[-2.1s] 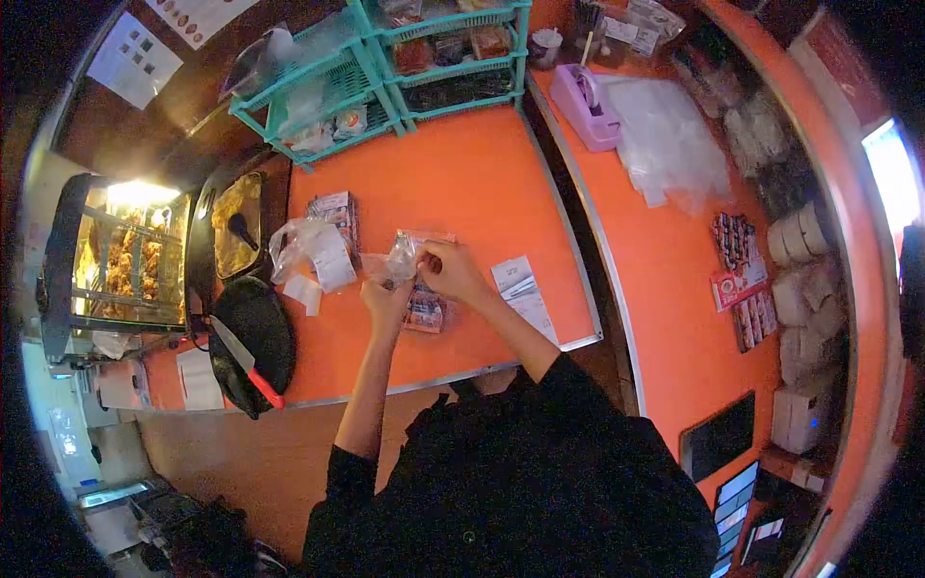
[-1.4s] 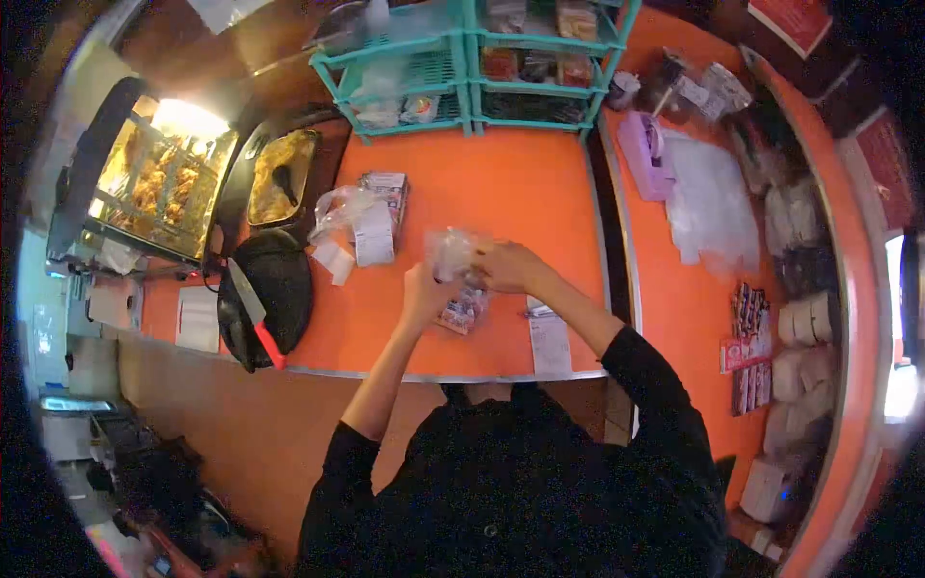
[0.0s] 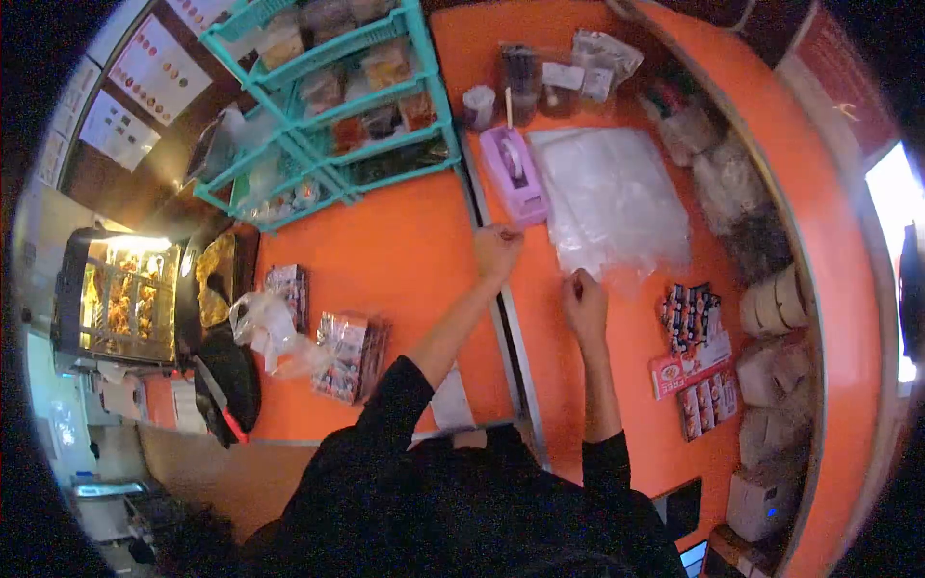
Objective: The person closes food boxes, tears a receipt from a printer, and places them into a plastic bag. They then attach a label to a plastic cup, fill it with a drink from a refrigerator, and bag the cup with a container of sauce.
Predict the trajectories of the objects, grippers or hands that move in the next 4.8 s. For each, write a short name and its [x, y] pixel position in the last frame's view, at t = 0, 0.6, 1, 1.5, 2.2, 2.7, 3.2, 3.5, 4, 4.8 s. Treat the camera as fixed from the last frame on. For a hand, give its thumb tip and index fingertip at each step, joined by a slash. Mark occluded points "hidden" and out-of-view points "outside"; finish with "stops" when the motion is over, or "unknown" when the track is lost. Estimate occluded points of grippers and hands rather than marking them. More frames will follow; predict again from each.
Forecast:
printed food box in clear plastic bag: [347, 357] [347, 357] [347, 357] [332, 355] [607, 474] [518, 571] [518, 571] [518, 571] [518, 571] hidden
white paper receipt: [451, 399] [431, 401] [319, 389] [339, 374] [587, 490] [524, 569] [524, 569] [524, 569] [524, 569] hidden
small white sticker label: [269, 358] [269, 358] [269, 358] [269, 358] [269, 358] [269, 358] [257, 422] [229, 475] [240, 508] outside
white label backing paper strip: [263, 349] [263, 349] [263, 349] [263, 349] [263, 349] [263, 349] [262, 423] [250, 484] [258, 521] outside
left hand: [519, 236]/[511, 237] [401, 395]/[399, 396] [293, 378]/[297, 379] [328, 378]/[333, 383] [327, 450]/[332, 450] [313, 496]/[317, 491] [262, 513]/[273, 505] [221, 490]/[222, 476] [241, 518]/[232, 509] outside
right hand: [568, 280]/[570, 285] [448, 397]/[458, 397] [334, 399]/[349, 398] [348, 362]/[336, 344] [660, 493]/[658, 472] [386, 439]/[380, 430] [249, 427]/[252, 425] [261, 497]/[266, 495] [234, 513]/[231, 505] outside

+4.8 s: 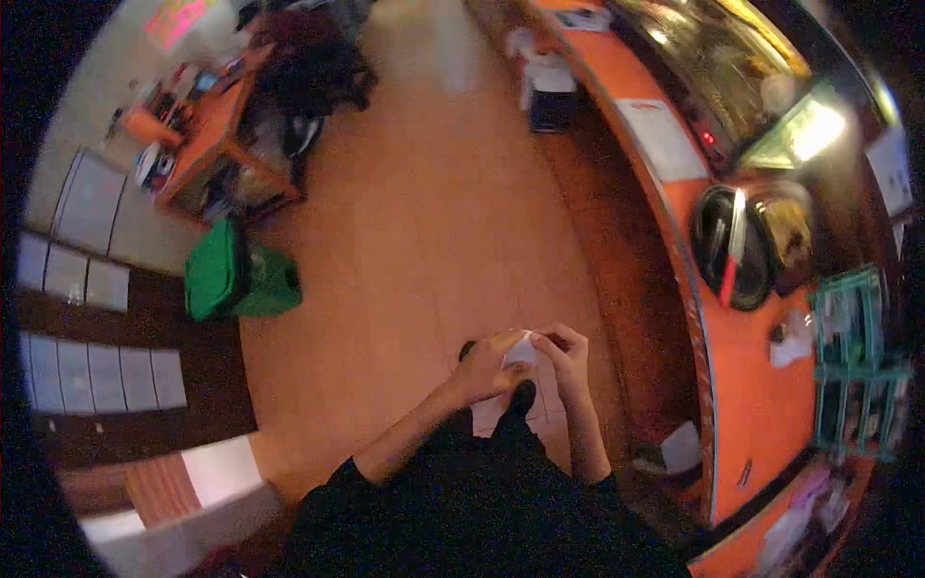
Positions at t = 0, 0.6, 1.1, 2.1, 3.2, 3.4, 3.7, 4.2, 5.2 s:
small white sticker label: [525, 345] [287, 264] [213, 262] [277, 144] outside outside outside outside hidden
white label backing paper strip: [517, 357] [265, 361] [235, 302] hidden hidden hidden hidden hidden hidden
left hand: [523, 365]/[530, 335] [253, 355]/[245, 346] [223, 298]/[230, 302] [286, 176]/[302, 180] outside outside outside outside/[279, 4] [254, 0]/[248, 0]
right hand: [536, 335]/[536, 341] [284, 260]/[287, 263] [208, 255]/[212, 257] [275, 134]/[280, 130] outside outside outside outside outside

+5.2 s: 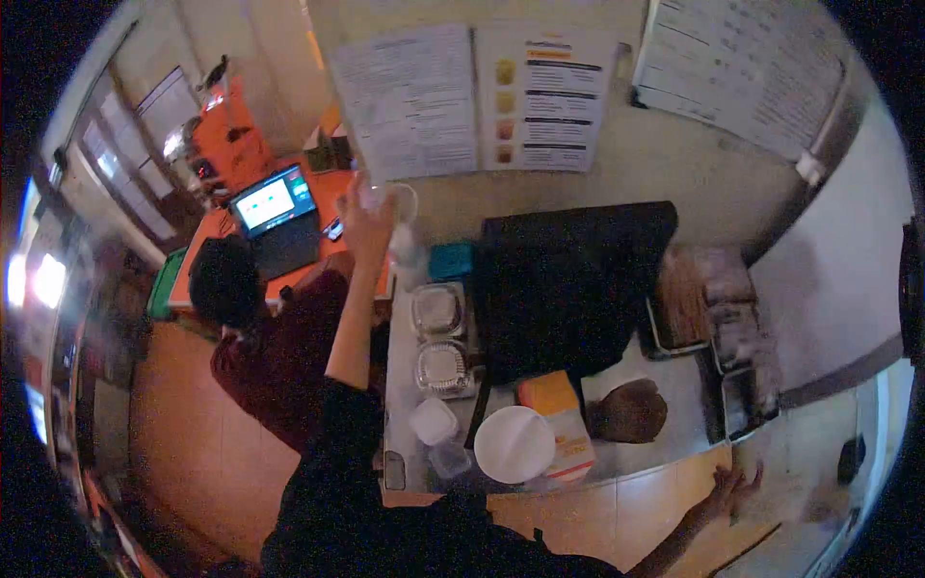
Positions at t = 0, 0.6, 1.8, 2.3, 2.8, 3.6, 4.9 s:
empty clear plastic cup: [390, 207] outside hidden hidden hidden hidden hidden
left hand: [389, 195]/[359, 178] outside unknown
right hand: [738, 468]/[756, 462] outside unknown

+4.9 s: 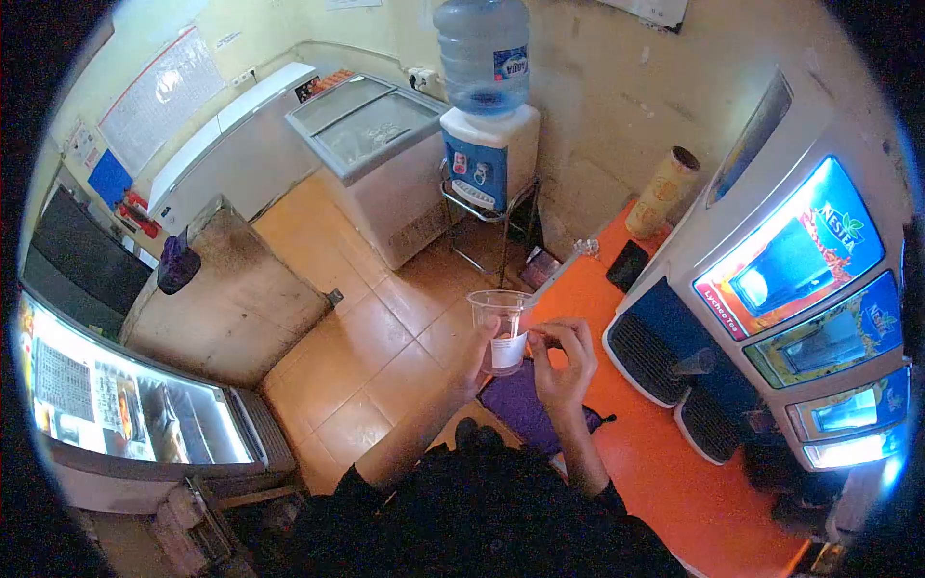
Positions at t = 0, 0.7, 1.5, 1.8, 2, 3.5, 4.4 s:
small white sticker label: [507, 351] [289, 379] [163, 499] [146, 488] [146, 483] [143, 497] [148, 508]
empty clear plastic cup: [500, 331] [287, 371] [166, 499] [143, 491] [143, 486] [146, 502] [150, 514]
left hand: [488, 312]/[516, 313] [261, 373]/[293, 355] [162, 513]/[163, 494] [137, 496]/[142, 493] [134, 485]/[141, 494] [138, 500]/[140, 512] [141, 511]/[149, 525]
right hand: [538, 335]/[540, 329] [300, 355]/[297, 347] [146, 484]/[145, 484] [137, 474]/[132, 476] [138, 468]/[132, 473] [130, 482]/[128, 482] [142, 494]/[138, 496]

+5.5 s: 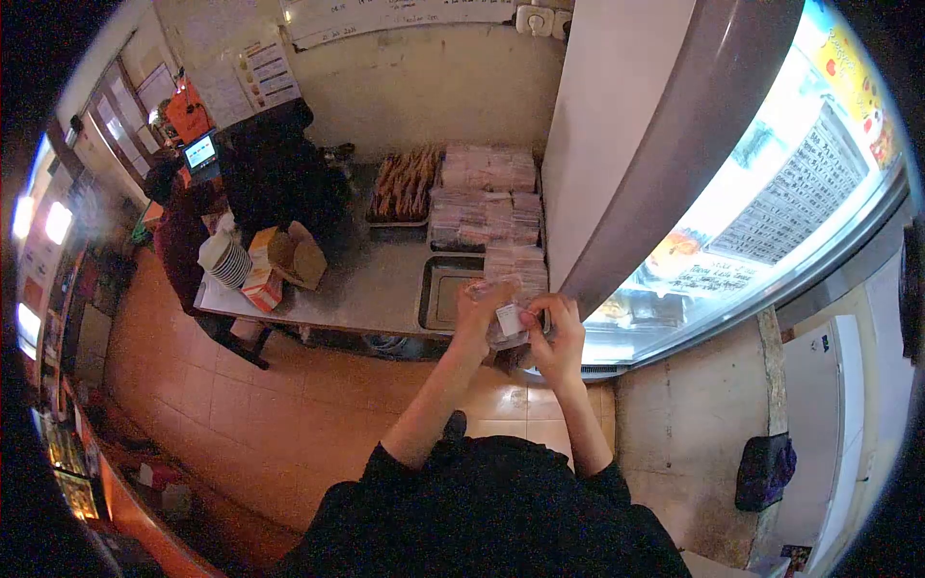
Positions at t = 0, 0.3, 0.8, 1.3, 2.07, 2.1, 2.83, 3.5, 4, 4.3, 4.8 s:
small white sticker label: [509, 319] [503, 318] [505, 326] [506, 322] [512, 310] [513, 309] [524, 317] [662, 276] [676, 280] hidden hidden
empty clear plastic cup: [497, 314] [496, 317] [501, 321] [492, 320] [498, 307] [499, 307] [477, 250] [424, 394] [353, 289] [377, 264] hidden
glass refrigerator door: [752, 224] [752, 224] [752, 224] [752, 224] [752, 224] [752, 224] [752, 224] [761, 237] [762, 237] [807, 344] [834, 375]
left hand: [507, 288]/[489, 282] [507, 305]/[510, 289] [510, 289]/[512, 291] [501, 293]/[498, 290] [514, 278]/[509, 279] [513, 277]/[511, 277] [476, 229]/[481, 232] [426, 431]/[452, 386] [379, 302]/[364, 280] [395, 276]/[369, 260] [632, 236]/[643, 218]
right hand: [535, 314]/[541, 311] [528, 329]/[524, 324] [526, 339]/[521, 335] [528, 333]/[522, 332] [533, 328]/[526, 324] [533, 327]/[526, 323] [546, 326]/[550, 327] [669, 284]/[673, 286] [680, 280]/[682, 281] [714, 378]/[721, 373] [740, 483]/[750, 470]

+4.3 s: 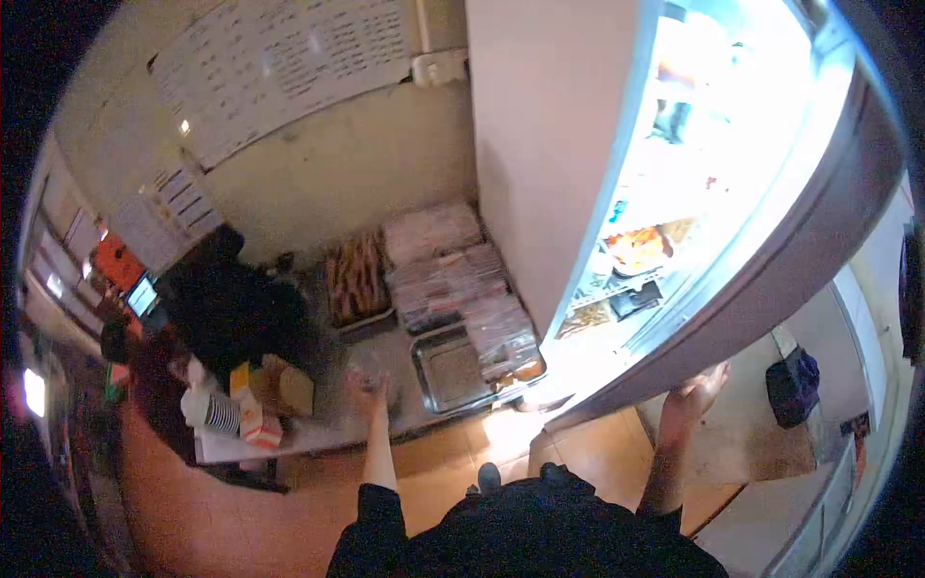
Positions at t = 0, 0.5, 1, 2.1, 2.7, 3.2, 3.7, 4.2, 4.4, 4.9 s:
small white sticker label: hidden hidden hidden [708, 405] [632, 412] [587, 436] outside hidden hidden hidden
glass refrigerator door: [788, 275] [820, 283] [820, 283] [751, 208] [746, 211] [746, 211] [715, 219] hidden hidden hidden
lidded plastic cup of brown drink: hidden [716, 66] [675, 48] [621, 399] [609, 408] [573, 429] outside outside outside hidden
left hand: [387, 375]/[354, 367] [629, 283]/[638, 267] [711, 57]/[670, 29] [639, 388]/[616, 346] [627, 415]/[590, 373] [576, 439]/[543, 408] outside outside outside unknown
right hand: [727, 355]/[729, 344] [780, 419]/[783, 402] [795, 418]/[800, 403] [692, 424]/[723, 374] [636, 442]/[657, 387] [613, 400]/[603, 384] [591, 312]/[636, 296] [409, 491]/[420, 480] [278, 519]/[283, 511] unknown

